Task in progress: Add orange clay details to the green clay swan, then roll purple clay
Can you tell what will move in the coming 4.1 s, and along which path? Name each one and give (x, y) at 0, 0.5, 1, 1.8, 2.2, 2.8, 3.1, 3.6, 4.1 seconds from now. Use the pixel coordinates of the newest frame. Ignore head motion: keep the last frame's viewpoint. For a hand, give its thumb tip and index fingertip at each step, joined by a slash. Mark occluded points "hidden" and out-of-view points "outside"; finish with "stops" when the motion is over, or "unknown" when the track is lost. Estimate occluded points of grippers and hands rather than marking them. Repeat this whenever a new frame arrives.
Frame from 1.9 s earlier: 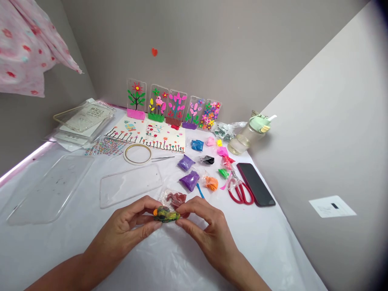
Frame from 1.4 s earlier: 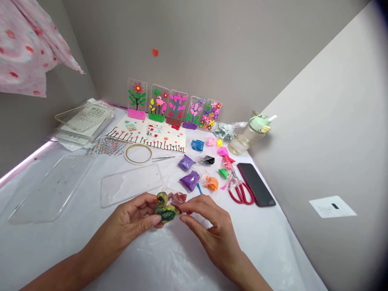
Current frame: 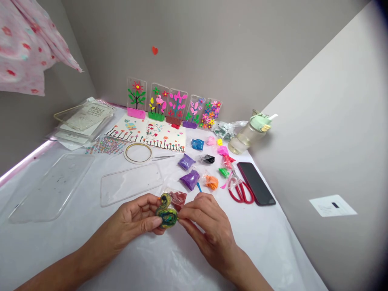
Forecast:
green clay swan: (167, 213) (167, 214) (167, 214) (155, 197) (151, 195) stops
bag of orange clay: (211, 183) (211, 183) (211, 183) (211, 183) (211, 182) (175, 218) (174, 222) (171, 228) (216, 190)
small orange clay piece: hidden hidden hidden hidden hidden hidden hidden (161, 231) (156, 216)
left hand: (162, 217)/(165, 209) (162, 218)/(167, 208) (162, 217)/(165, 210) (152, 201)/(151, 191) (144, 194)/(141, 193) (158, 217)/(165, 220) (161, 223)/(172, 214) (161, 227)/(167, 233) (156, 209)/(164, 217)
right hand: (181, 219)/(177, 219) (181, 219)/(177, 218) (182, 216)/(178, 218) (205, 192)/(201, 192) (210, 184)/(214, 170) (175, 224)/(172, 200) (170, 226)/(171, 204) (164, 235)/(168, 225) (212, 189)/(213, 190)

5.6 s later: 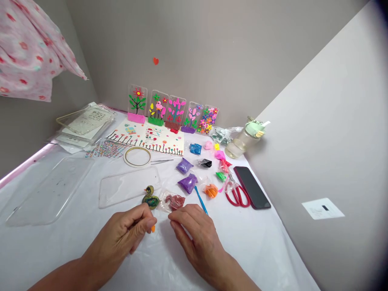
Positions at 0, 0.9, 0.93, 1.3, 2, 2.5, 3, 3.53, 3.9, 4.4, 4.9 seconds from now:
green clay swan: (150, 199) (150, 199) (150, 199) (150, 199) (150, 199) (150, 199) (150, 199) (147, 202) (160, 201) (164, 205) (163, 207)
small orange clay piece: (153, 229) (157, 215) (156, 215) (149, 216) (148, 215) (148, 214) (133, 190) (130, 188) (149, 218) (159, 221) (158, 219)
left hand: (154, 214)/(147, 233) (157, 214)/(169, 210) (157, 215)/(169, 212) (158, 216)/(152, 226) (158, 222)/(144, 240) (154, 213)/(149, 223) (136, 192)/(134, 188) (130, 188)/(130, 184) (151, 216)/(151, 217) (155, 222)/(159, 224) (154, 220)/(157, 222)
right hand: (175, 222)/(169, 222) (177, 221)/(171, 222) (177, 221)/(171, 222) (177, 220)/(171, 222) (177, 220)/(171, 223) (176, 219)/(171, 222) (165, 208)/(164, 206) (150, 209)/(149, 196) (161, 204)/(167, 191) (165, 209)/(171, 195) (163, 211)/(170, 196)

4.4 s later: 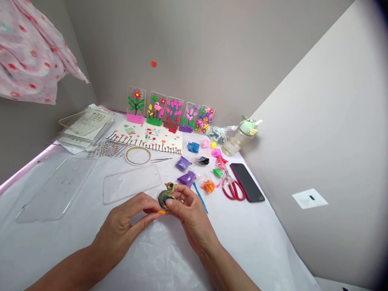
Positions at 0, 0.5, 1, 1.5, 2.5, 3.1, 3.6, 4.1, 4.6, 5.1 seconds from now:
small orange clay piece: (161, 213) (160, 211) (159, 210) (159, 211) (156, 210) (157, 208) (158, 207) (158, 209) (157, 210) (160, 205)
left hand: (158, 214)/(161, 215) (157, 211)/(160, 213) (156, 210)/(157, 211) (155, 210)/(158, 212) (157, 212)/(153, 214) (152, 210)/(157, 212) (155, 209)/(156, 211) (153, 210)/(157, 213) (153, 209)/(156, 215) (154, 207)/(157, 203)
right hand: (167, 201)/(171, 189) (165, 202)/(170, 190) (163, 206)/(170, 189) (163, 207)/(171, 187) (163, 207)/(170, 194) (161, 207)/(170, 194) (163, 205)/(171, 193) (161, 206)/(171, 195) (159, 207)/(169, 196) (165, 202)/(173, 189)

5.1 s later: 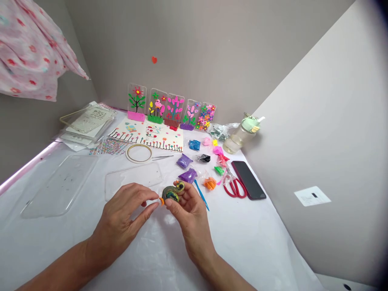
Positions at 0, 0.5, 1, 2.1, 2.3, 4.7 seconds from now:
green clay swan: (172, 193) (170, 195) (173, 193) (174, 189) (171, 192) (194, 174)
small orange clay piece: (162, 201) (160, 205) (163, 201) (175, 198) (166, 203) (186, 181)
left hand: (155, 204)/(159, 199) (155, 205)/(158, 204) (158, 202)/(157, 202) (153, 205)/(156, 207) (159, 206)/(160, 209) (152, 202)/(151, 198)
right hand: (166, 198)/(175, 186) (163, 202)/(172, 189) (167, 200)/(177, 185) (177, 193)/(169, 185) (172, 197)/(169, 181) (191, 180)/(194, 171)

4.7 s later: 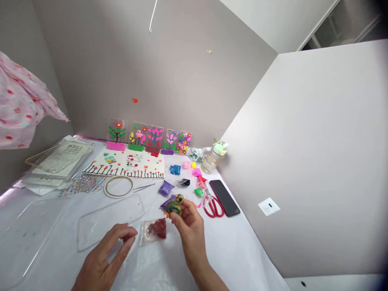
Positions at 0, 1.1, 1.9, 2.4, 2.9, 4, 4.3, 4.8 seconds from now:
green clay swan: (174, 206) (213, 179) (216, 179) (216, 183) stops
small orange clay piece: (167, 214) hidden (217, 183) hidden hidden hidden hidden hidden
bag of dark red clay: (156, 230) (156, 230) (156, 230) (156, 230) (154, 233) (173, 232) (170, 251) (172, 252)
clear phone case: (110, 221) (110, 221) (110, 221) (110, 221) (122, 216) (128, 252) (130, 251) (130, 243)
right hand: (171, 213)/(174, 202) (214, 182)/(214, 178) (218, 183)/(216, 179) (206, 198)/(201, 193) (161, 245)/(152, 230) (172, 233)/(171, 223) (170, 236)/(168, 224) (175, 228)/(171, 221)

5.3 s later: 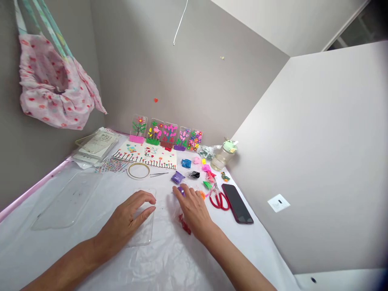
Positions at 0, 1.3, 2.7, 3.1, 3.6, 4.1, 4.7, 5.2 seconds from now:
large bag of purple clay: (181, 191) (167, 207) (167, 212) (164, 214) (158, 217) (151, 187) (166, 214) (166, 217)
left hand: (154, 206)/(156, 206) (154, 207)/(153, 191) (154, 208)/(151, 203) (154, 211)/(160, 203) (153, 207)/(153, 212) (145, 189)/(147, 186) (157, 213)/(163, 209) (157, 220)/(161, 221)
right hand: (189, 205)/(174, 189) (170, 220)/(168, 201) (164, 219)/(163, 205) (161, 220)/(161, 204) (153, 230)/(160, 200) (176, 219)/(168, 211) (160, 224)/(165, 199) (166, 224)/(164, 213)

